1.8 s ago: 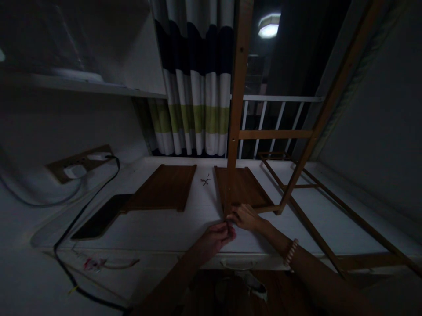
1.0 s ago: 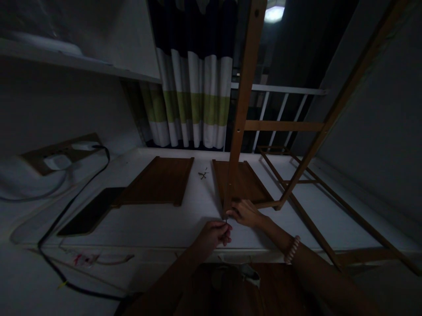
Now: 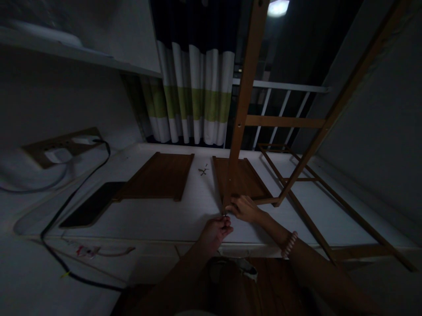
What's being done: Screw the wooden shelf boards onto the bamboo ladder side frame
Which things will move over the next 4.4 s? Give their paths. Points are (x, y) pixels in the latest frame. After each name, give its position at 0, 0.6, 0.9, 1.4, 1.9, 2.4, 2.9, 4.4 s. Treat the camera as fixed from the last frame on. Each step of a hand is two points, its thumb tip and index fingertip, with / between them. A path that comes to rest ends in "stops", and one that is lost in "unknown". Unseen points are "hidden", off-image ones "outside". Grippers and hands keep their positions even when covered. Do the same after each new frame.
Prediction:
bamboo ladder side frame: (285, 122) (284, 122) (284, 122) (283, 122) (282, 121) (282, 121) (280, 120) (301, 121)
left hand: (228, 226)/(228, 220) (230, 217)/(228, 218) (233, 215)/(230, 221) (230, 217)/(228, 224) (233, 226)/(230, 225) (233, 228)/(227, 226) (234, 229)/(229, 229) (227, 224)/(228, 231)

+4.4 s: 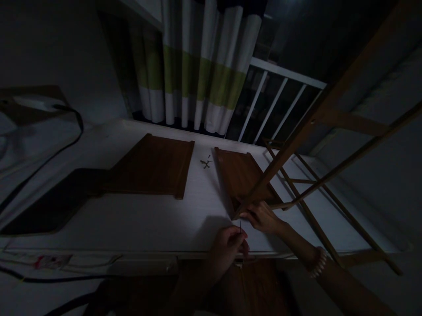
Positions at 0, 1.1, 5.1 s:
bamboo ladder side frame: (353, 123) (342, 128) (307, 108)
left hand: (246, 233)/(246, 240) (233, 179)/(231, 176) (237, 180)/(238, 180)
right hand: (242, 214)/(241, 214) (240, 215)/(240, 212) (330, 153)/(324, 167)

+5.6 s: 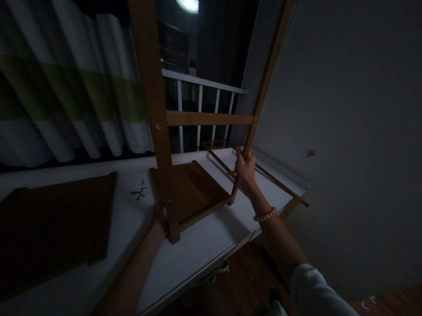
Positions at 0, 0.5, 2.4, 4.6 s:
bamboo ladder side frame: (211, 118) (211, 119) (223, 128) (189, 119)
wooden shelf board: (189, 191) (189, 190) (187, 194) (200, 197)
right hand: (238, 149)/(240, 161) (237, 149)/(240, 161) (237, 154)/(240, 166) (232, 160)/(233, 173)

